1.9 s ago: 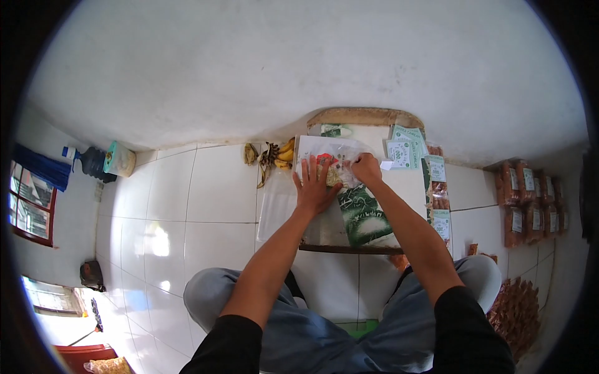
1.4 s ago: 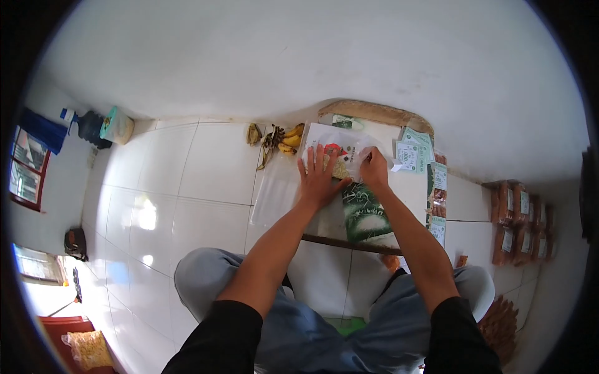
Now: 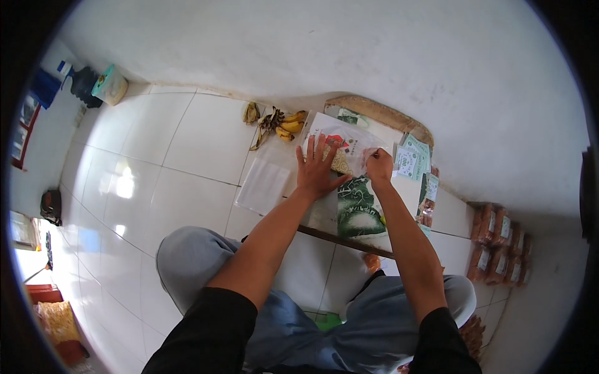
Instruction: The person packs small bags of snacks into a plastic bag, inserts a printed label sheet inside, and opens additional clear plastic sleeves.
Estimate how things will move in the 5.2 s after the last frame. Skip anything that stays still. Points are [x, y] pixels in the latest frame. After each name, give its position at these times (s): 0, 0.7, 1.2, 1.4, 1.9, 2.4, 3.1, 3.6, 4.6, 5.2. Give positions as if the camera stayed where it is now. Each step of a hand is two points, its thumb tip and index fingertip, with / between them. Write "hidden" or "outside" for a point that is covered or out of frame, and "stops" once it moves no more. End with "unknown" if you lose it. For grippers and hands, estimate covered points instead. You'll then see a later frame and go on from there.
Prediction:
right hand: [369, 152]/[368, 154] [376, 151]/[370, 152] [376, 158]/[376, 161] [371, 155]/[376, 165] [374, 157]/[378, 159] [387, 158]/[388, 160] [378, 154]/[374, 157] [382, 151]/[375, 156] [409, 149]/[402, 159] [388, 157]/[381, 159]

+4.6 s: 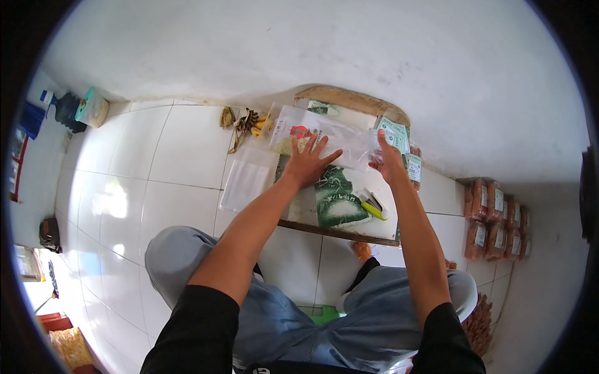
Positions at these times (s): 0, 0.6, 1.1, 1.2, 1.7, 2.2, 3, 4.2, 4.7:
clear plastic bag: hidden hidden hidden hidden [354, 149] [355, 151] [393, 138] [445, 195] [316, 212]
left hand: [322, 166]/[340, 150] [324, 166]/[339, 147] [333, 173]/[347, 151] [333, 174]/[347, 152] [338, 181]/[351, 175] [341, 184]/[349, 166] [345, 170]/[348, 155] [367, 151]/[369, 173] [310, 139]/[323, 153]
right hand: [381, 131]/[377, 142] [361, 142]/[355, 144] [369, 148]/[363, 148] [369, 151]/[364, 151] [366, 145]/[368, 150] [365, 137]/[365, 148] [483, 77]/[473, 82] [475, 161]/[456, 131] [333, 273]/[332, 234]

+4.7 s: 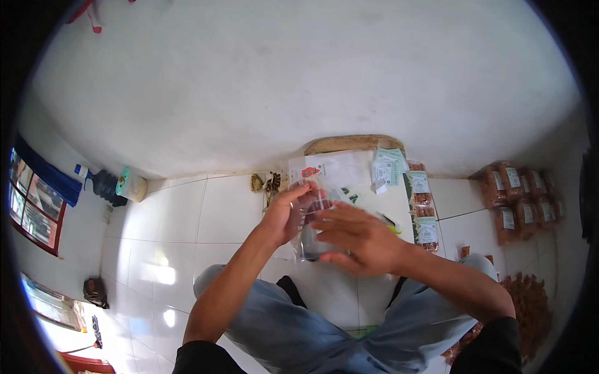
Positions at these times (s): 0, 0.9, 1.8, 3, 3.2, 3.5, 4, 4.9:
clear plastic bag: [314, 223] [301, 219] [342, 206] [336, 204] [336, 185] [334, 200] [339, 193] [316, 211]
left hand: [302, 180]/[315, 187] [244, 179]/[259, 189] [349, 216]/[342, 199] [330, 202]/[330, 205] [341, 211]/[341, 210] [360, 236]/[361, 232] [277, 164]/[285, 178] [264, 169]/[265, 177]
right hand: [328, 256]/[322, 231] [346, 208]/[338, 199] [354, 181]/[361, 202] [358, 208]/[342, 203] [355, 228]/[341, 217] [348, 227]/[332, 202] [343, 235]/[350, 161] [357, 255]/[342, 202]

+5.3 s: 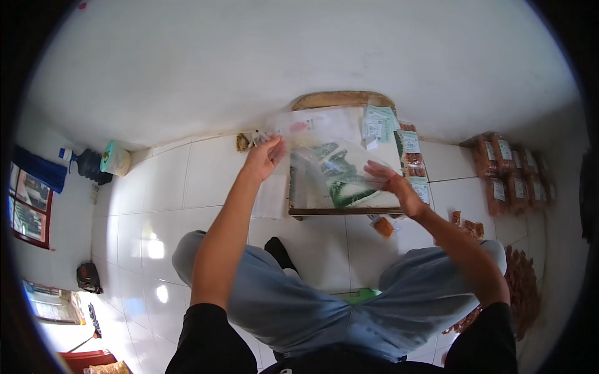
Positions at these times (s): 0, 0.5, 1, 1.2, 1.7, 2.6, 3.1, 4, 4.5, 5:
clear plastic bag: [323, 164] [332, 183] [337, 187] [339, 196] [340, 188] [339, 189] [337, 187] [341, 191] [338, 204] [328, 199]
handful of small snack packets: hidden hidden hidden hidden [442, 246] [425, 251] [424, 246] [419, 228] [403, 229] [380, 219]
left hand: [276, 136]/[274, 135] [284, 161]/[288, 166] [341, 209]/[344, 217] [346, 213]/[346, 215] [351, 206]/[346, 210] [350, 207]/[347, 209] [347, 208]/[346, 210] [346, 213]/[345, 214] [340, 216]/[335, 218] [345, 200]/[353, 211]
right hand: [392, 168]/[370, 166] [379, 208]/[381, 194] [364, 219]/[357, 212] [367, 229]/[361, 226] [437, 251]/[449, 239] [415, 274]/[436, 262] [421, 252]/[432, 251] [416, 231]/[424, 222] [401, 233]/[407, 227] [378, 224]/[379, 206]

